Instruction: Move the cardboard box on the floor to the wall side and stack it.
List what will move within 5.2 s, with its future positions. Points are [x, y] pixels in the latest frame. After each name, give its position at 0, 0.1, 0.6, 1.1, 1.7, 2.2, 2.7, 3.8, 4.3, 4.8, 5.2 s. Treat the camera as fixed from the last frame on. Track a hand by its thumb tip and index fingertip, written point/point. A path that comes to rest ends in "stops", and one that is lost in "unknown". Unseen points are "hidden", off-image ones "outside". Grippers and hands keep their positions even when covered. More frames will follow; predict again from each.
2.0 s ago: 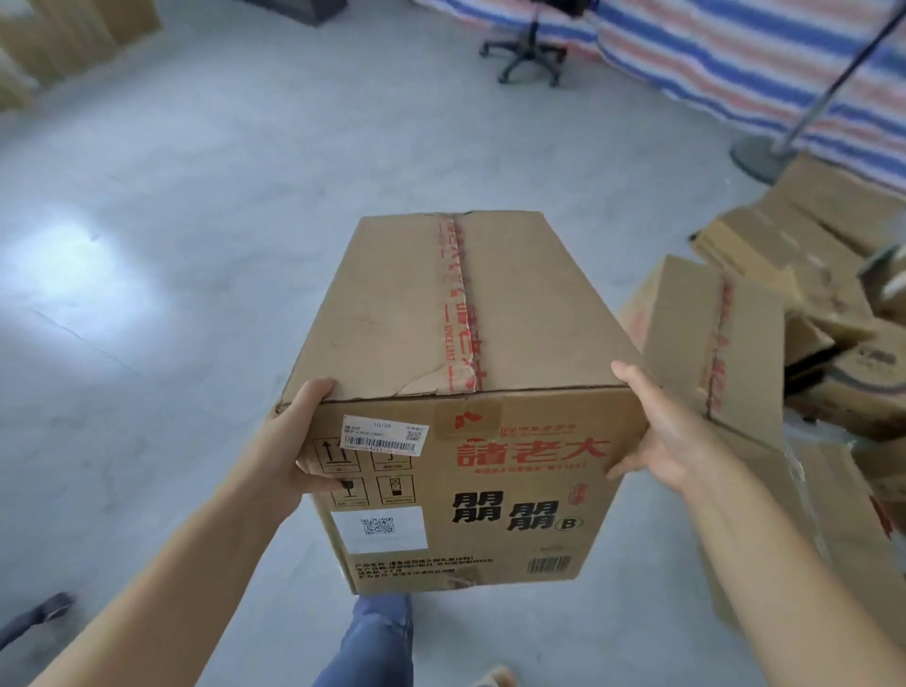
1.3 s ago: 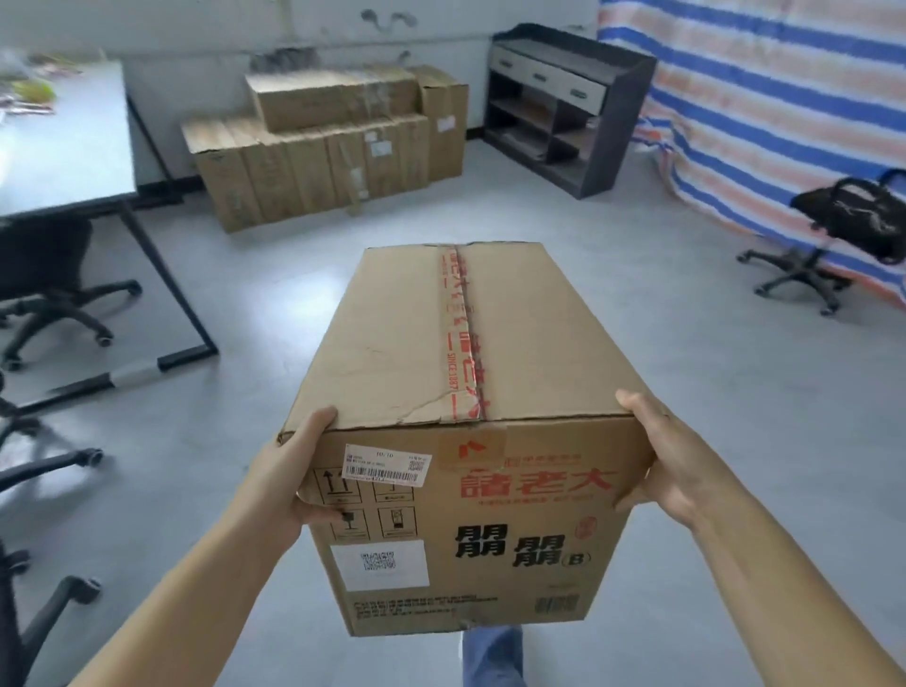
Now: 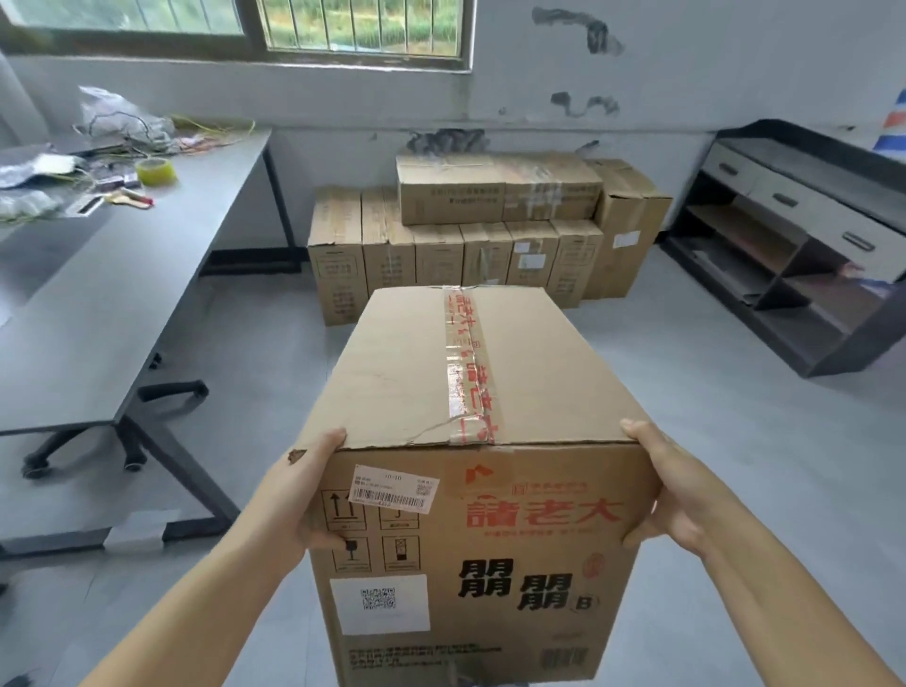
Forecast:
tall printed cardboard box with red tape and white labels: [470, 475] [465, 414] [405, 237] [338, 139] [341, 94] [343, 106] [351, 116] [355, 93] [355, 93] hidden hidden
left hand: [343, 429]/[344, 441] [353, 377]/[355, 387] [325, 233]/[331, 243] [276, 126]/[279, 138] [292, 81]/[293, 89] [304, 103]/[307, 103] [314, 128]/[317, 135] [354, 126]/[360, 122] [391, 137]/[400, 133] [401, 180]/[410, 180] [393, 237]/[396, 238]
right hand: [624, 424]/[606, 428] [594, 370]/[580, 375] [478, 205]/[473, 206] [403, 122]/[400, 122] [388, 81]/[386, 83] [385, 106]/[387, 108] [394, 133]/[398, 141] [423, 141]/[429, 144] [391, 180]/[402, 181] [342, 237]/[355, 236] [267, 304]/[277, 305]

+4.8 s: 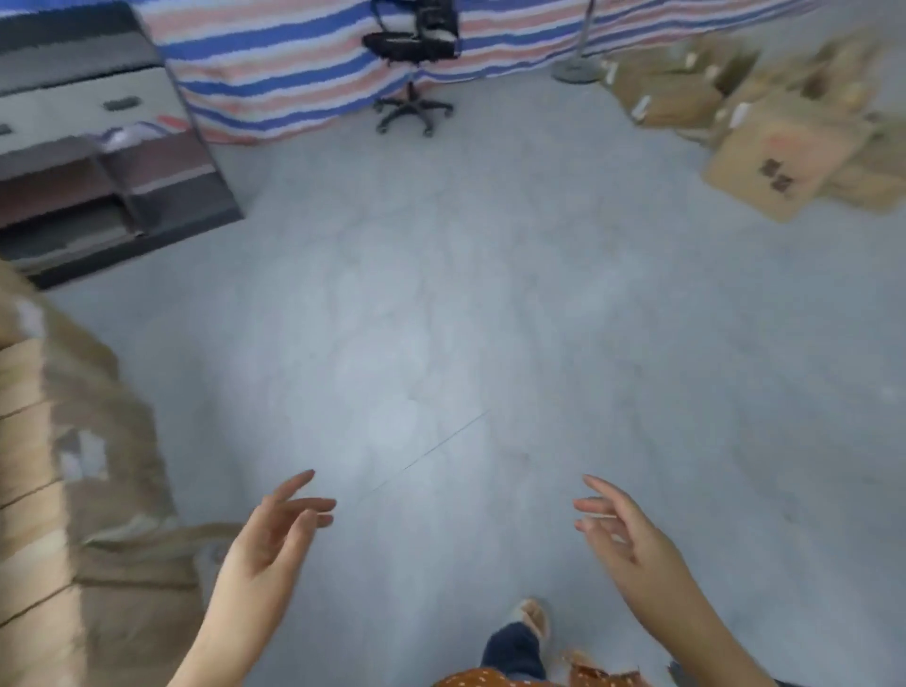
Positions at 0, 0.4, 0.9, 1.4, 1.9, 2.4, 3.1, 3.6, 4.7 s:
left hand: [307, 517]/[321, 477] [605, 352]/[625, 330] [693, 222]/[713, 210] [827, 145]/[840, 142] [899, 109]/outside outside outside outside [845, 139]/[834, 152]
right hand: [583, 522]/[577, 485] [837, 458]/[837, 424] [904, 318]/[905, 298] outside outside outside outside outside [871, 115]/[863, 119]

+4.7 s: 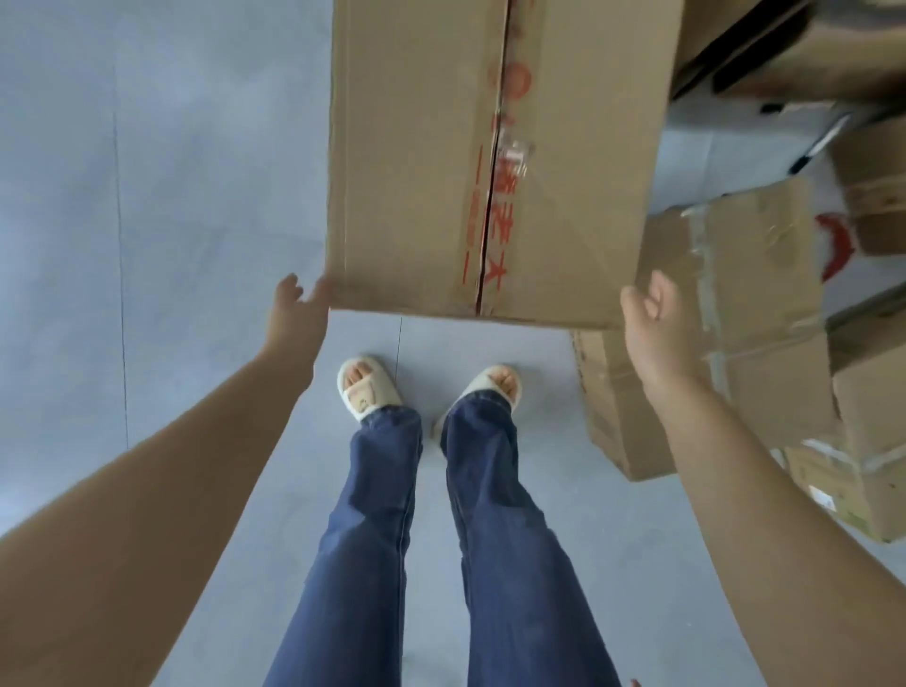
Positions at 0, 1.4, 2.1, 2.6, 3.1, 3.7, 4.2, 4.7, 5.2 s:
tall printed cardboard box with red tape, no labels: [495, 156] [441, 281] outside outside outside outside outside outside hidden
left hand: [326, 273]/[298, 272] [202, 199]/[199, 231] unknown
right hand: [628, 284]/[649, 270] [624, 232]/[627, 250] unknown

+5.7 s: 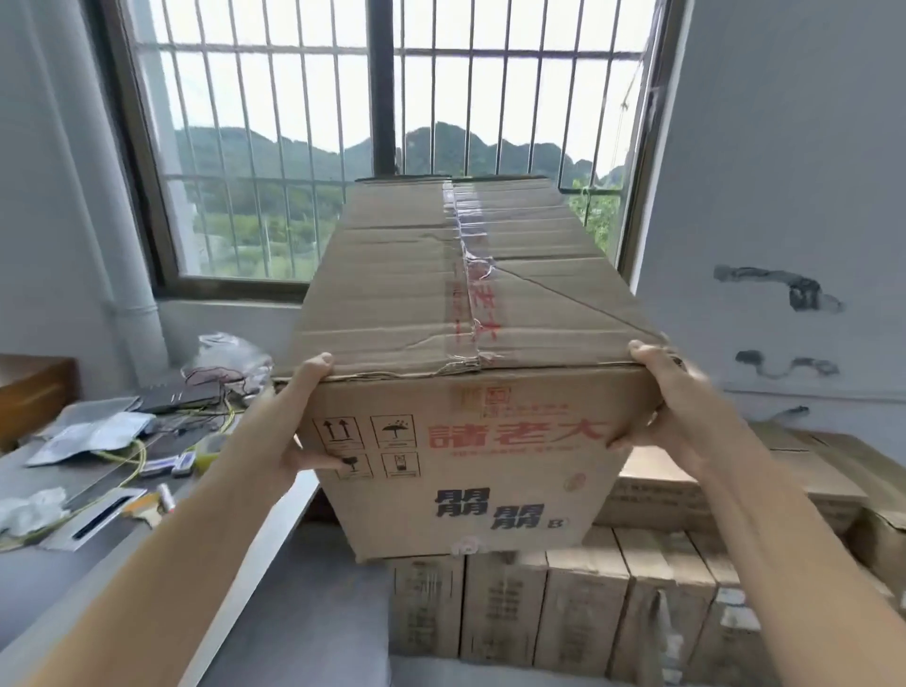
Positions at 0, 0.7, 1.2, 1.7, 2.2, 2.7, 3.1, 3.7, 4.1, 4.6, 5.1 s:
tall printed cardboard box with red tape, no labels: [467, 368] [485, 288] [488, 330] [486, 334] [482, 332] [482, 332] hidden hidden hidden hidden hidden
left hand: [335, 359]/[335, 363] [426, 269]/[423, 277] [432, 252]/[430, 267] [426, 280]/[421, 265] [427, 344]/[433, 325] [459, 464]/[473, 458] [538, 601]/[560, 603] outside unknown
right hand: [624, 348]/[619, 352] [568, 273]/[575, 275] [556, 261]/[555, 268] [539, 285]/[546, 272] [545, 361]/[552, 350] [576, 558]/[584, 542] outside unknown

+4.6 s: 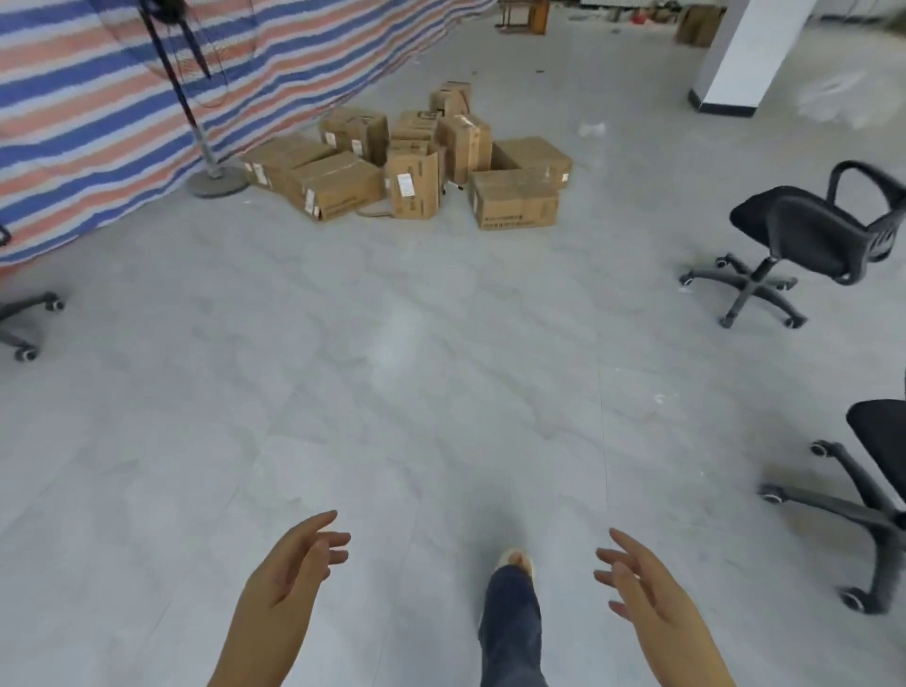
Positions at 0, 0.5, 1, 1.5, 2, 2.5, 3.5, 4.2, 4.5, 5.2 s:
flat wide cardboard box with clear tape: [514, 198] [514, 198] [514, 198] [514, 198] [514, 198] [514, 198] [514, 198] [517, 181] [516, 150] [511, 96]
left hand: [318, 548]/[342, 523] [425, 266]/[439, 256] [427, 170]/[436, 160] [436, 131]/[445, 125] [463, 91]/[470, 84] [469, 57]/[475, 52] [487, 175]/[481, 180] [473, 169]/[471, 178] [474, 145]/[478, 144] [502, 81]/[510, 81]
right hand: [613, 568]/[603, 536] [602, 265]/[596, 249] [567, 193]/[563, 188] [565, 154]/[562, 153] [565, 90]/[563, 85] [557, 65]/[557, 67] [551, 168]/[550, 172] [551, 160]/[553, 164] [550, 130]/[552, 128] [533, 72]/[535, 77]

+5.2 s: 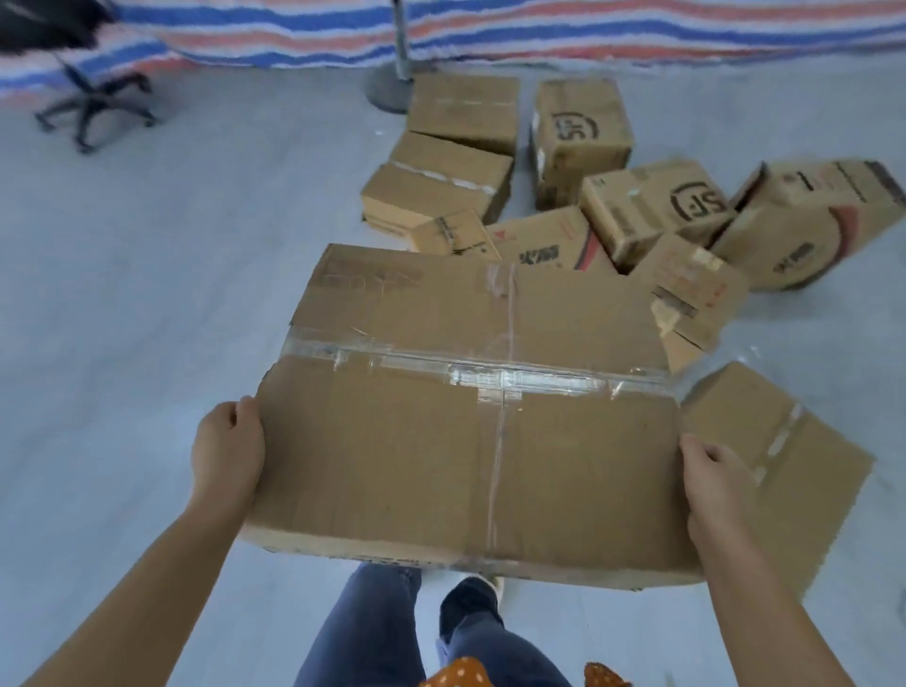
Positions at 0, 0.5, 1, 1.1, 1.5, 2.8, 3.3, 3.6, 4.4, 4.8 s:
flat wide cardboard box with clear tape: [474, 415] [291, 509] outside outside outside outside outside outside outside outside
left hand: [242, 406]/[244, 437] outside outside outside outside outside outside outside outside outside
right hand: [686, 437]/[677, 451] [469, 410]/[474, 435] [102, 498]/[120, 520] [21, 503]/[24, 539] outside outside outside outside outside outside

